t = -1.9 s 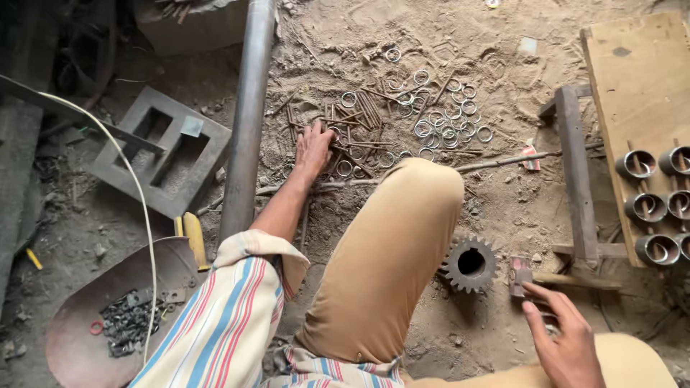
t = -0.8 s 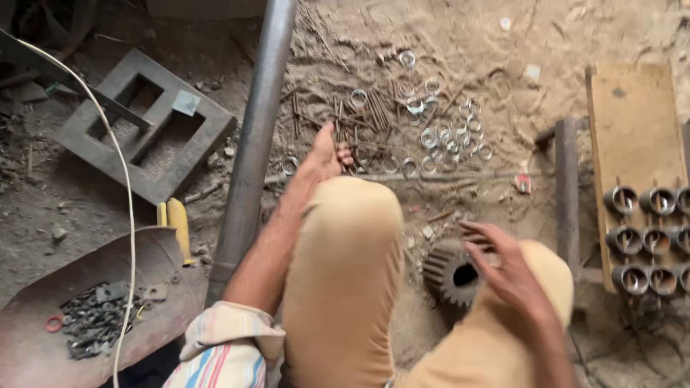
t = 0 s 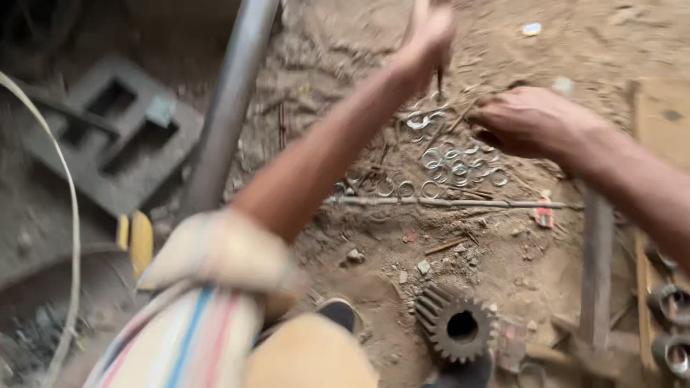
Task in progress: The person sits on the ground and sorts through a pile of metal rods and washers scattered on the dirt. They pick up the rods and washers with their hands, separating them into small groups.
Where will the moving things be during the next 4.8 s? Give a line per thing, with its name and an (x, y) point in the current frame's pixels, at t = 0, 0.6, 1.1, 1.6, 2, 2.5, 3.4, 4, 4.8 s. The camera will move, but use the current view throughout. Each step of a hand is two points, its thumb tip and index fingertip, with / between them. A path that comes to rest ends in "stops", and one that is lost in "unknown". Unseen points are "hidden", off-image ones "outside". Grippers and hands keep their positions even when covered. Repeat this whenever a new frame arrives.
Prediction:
bundle of rusty metal rods: (440, 73) (338, 255) (335, 227) (327, 245) (335, 249) (331, 241) (328, 256) (344, 274) (339, 263)
left hand: (440, 27)/(436, 22) (323, 226)/(331, 215) (312, 207)/(343, 218) (307, 218)/(335, 239) (313, 223)/(338, 232) (301, 217)/(333, 222) (307, 231)/(333, 237) (337, 239)/(342, 247) (333, 230)/(331, 248)
right hand: (478, 136)/(482, 130) (369, 166)/(385, 170) (386, 155)/(383, 149) (380, 169)/(374, 156) (381, 164)/(371, 155) (362, 168)/(368, 169) (356, 294)/(302, 223) (363, 303)/(304, 233) (390, 128)/(386, 105)

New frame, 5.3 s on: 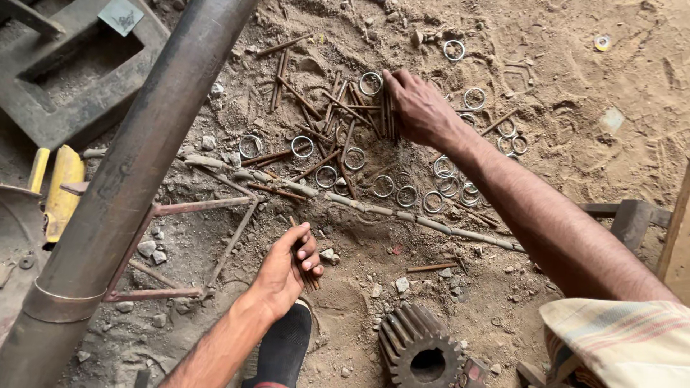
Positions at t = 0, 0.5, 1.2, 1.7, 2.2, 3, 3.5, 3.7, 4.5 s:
bundle of rusty metal rods: (305, 262) (303, 259) (301, 257) (301, 254) (301, 251) (304, 248) (297, 256) (300, 259) (307, 239)
small bunch of rusty rods: (389, 114) (391, 119) (394, 122) (392, 124) (392, 124) (392, 124) (392, 137) (391, 135) (363, 125)
left hand: (306, 225)/(301, 241) (304, 224)/(300, 240) (301, 223)/(297, 238) (300, 219)/(296, 235) (302, 216)/(298, 232) (304, 214)/(300, 229) (297, 219)/(294, 235) (298, 220)/(296, 236) (292, 204)/(305, 219)
right hand: (399, 99)/(386, 66) (387, 91)/(389, 86) (401, 86)/(385, 87) (406, 83)/(392, 78) (408, 80)/(392, 73) (381, 123)/(389, 97) (371, 119)/(378, 92) (380, 120)/(383, 91) (365, 123)/(350, 104)

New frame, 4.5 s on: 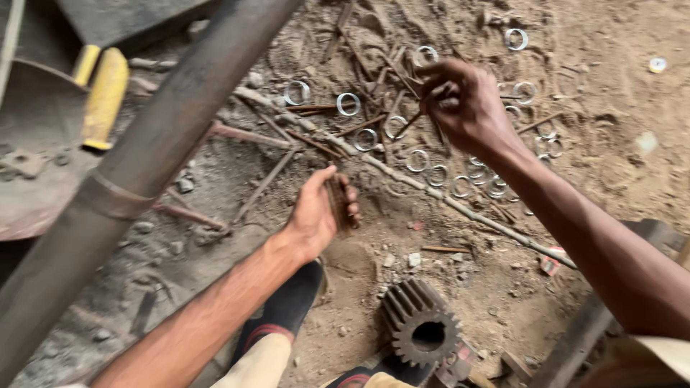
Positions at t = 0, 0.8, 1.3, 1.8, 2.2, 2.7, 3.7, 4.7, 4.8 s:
bundle of rusty metal rods: (340, 205) (342, 217) (330, 220) stops
small bunch of rusty rods: (425, 102) (349, 220) hidden hidden hidden hidden hidden hidden hidden
left hand: (331, 167)/(341, 185) (306, 172)/(353, 194) (313, 182)/(336, 205) (313, 179)/(335, 201) (312, 177)/(336, 198) (315, 180)/(339, 204) (315, 181)/(344, 208) (308, 182)/(336, 208) (308, 181)/(335, 206)
right hand: (423, 101)/(413, 79) (353, 220)/(344, 199) (441, 125)/(462, 111) (439, 114)/(462, 111) (437, 118)/(460, 111) (430, 118)/(464, 109) (427, 117)/(453, 115) (434, 118)/(440, 122) (439, 114)/(439, 122)

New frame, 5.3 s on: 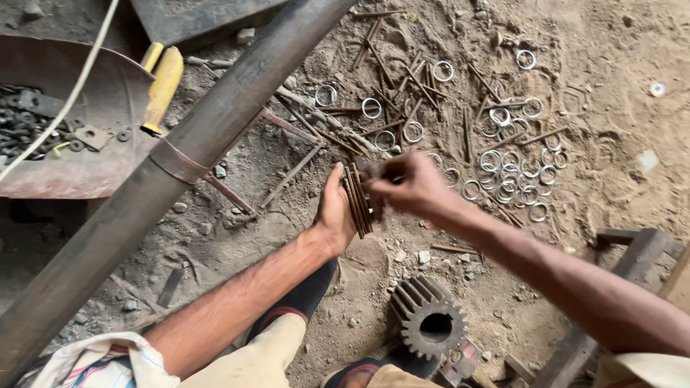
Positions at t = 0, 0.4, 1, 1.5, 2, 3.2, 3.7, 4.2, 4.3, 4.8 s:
bundle of rusty metal rods: (357, 200) (350, 205) (364, 230) (355, 228) (339, 221) (341, 220) (342, 222) (358, 211) (362, 209) (350, 205)
left hand: (332, 167)/(367, 189) (327, 170)/(360, 195) (373, 216)/(376, 213) (361, 195)/(364, 210) (329, 180)/(347, 206) (331, 179)/(343, 206) (333, 180)/(344, 209) (348, 167)/(364, 193) (349, 166)/(369, 191) (322, 166)/(359, 188)
right hand: (379, 184)/(375, 184) (369, 244)/(352, 152) (371, 265)/(354, 177) (384, 235)/(363, 169) (494, 148)/(492, 137) (562, 120)/(566, 125) (560, 137)/(560, 135) (452, 169)/(449, 169) (416, 195)/(412, 194) (370, 222)/(372, 174)

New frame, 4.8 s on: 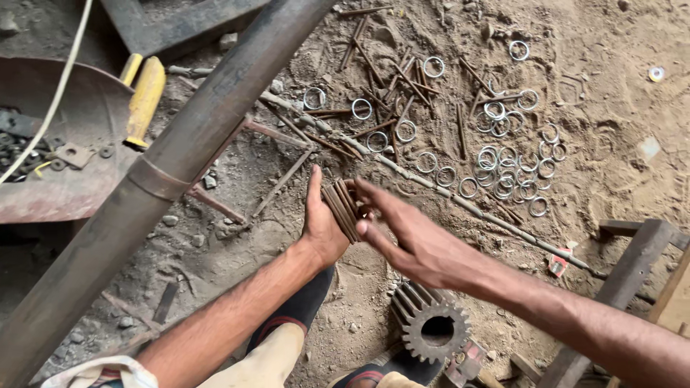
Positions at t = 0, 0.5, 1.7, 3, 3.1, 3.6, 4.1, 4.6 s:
bundle of rusty metal rods: (343, 209) (339, 231) (332, 231) (349, 225) (347, 227) (352, 248) (351, 249) (350, 254)
left hand: (312, 171)/(351, 192) (347, 186)/(344, 208) (338, 193)/(334, 211) (322, 185)/(351, 195) (334, 184)/(357, 200) (369, 215)/(365, 232) (365, 219)/(361, 233) (368, 225)/(366, 232)
right hand: (362, 228)/(362, 178) (419, 97)/(416, 64) (411, 102)/(402, 74) (342, 217)/(342, 203) (347, 204)/(339, 189) (362, 284)/(344, 187) (358, 295)/(343, 199) (357, 294)/(334, 204)

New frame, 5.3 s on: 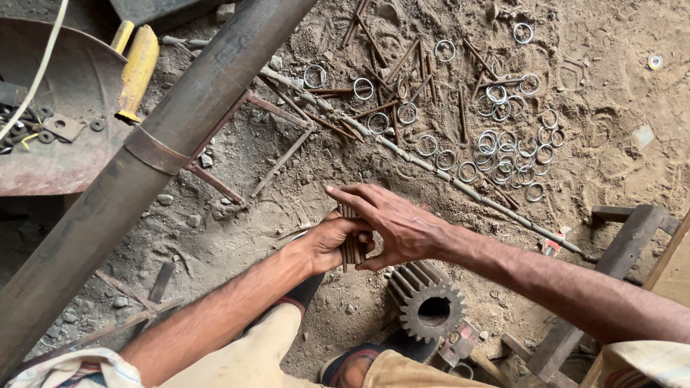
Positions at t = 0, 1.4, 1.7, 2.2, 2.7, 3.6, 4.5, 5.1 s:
bundle of rusty metal rods: (350, 235) (333, 227) (332, 226) (330, 210) (333, 199) (326, 153) (348, 197) (344, 201)
rusty metal rod: (375, 110) (379, 123) (386, 113) (392, 94) (327, 164) hidden hidden hidden
left hand: (374, 224)/(378, 216) (355, 197)/(346, 205) (353, 196)/(340, 207) (342, 173)/(333, 195) (324, 159)/(336, 173) (356, 141)/(352, 159) (333, 146)/(336, 174) (325, 163)/(340, 183)
right hand: (364, 269)/(332, 186) (395, 118)/(394, 106) (404, 106)/(407, 105) (401, 114)/(397, 113) (360, 175)/(352, 167) (405, 149)/(369, 158) (386, 198)/(398, 169) (350, 237)/(357, 216)

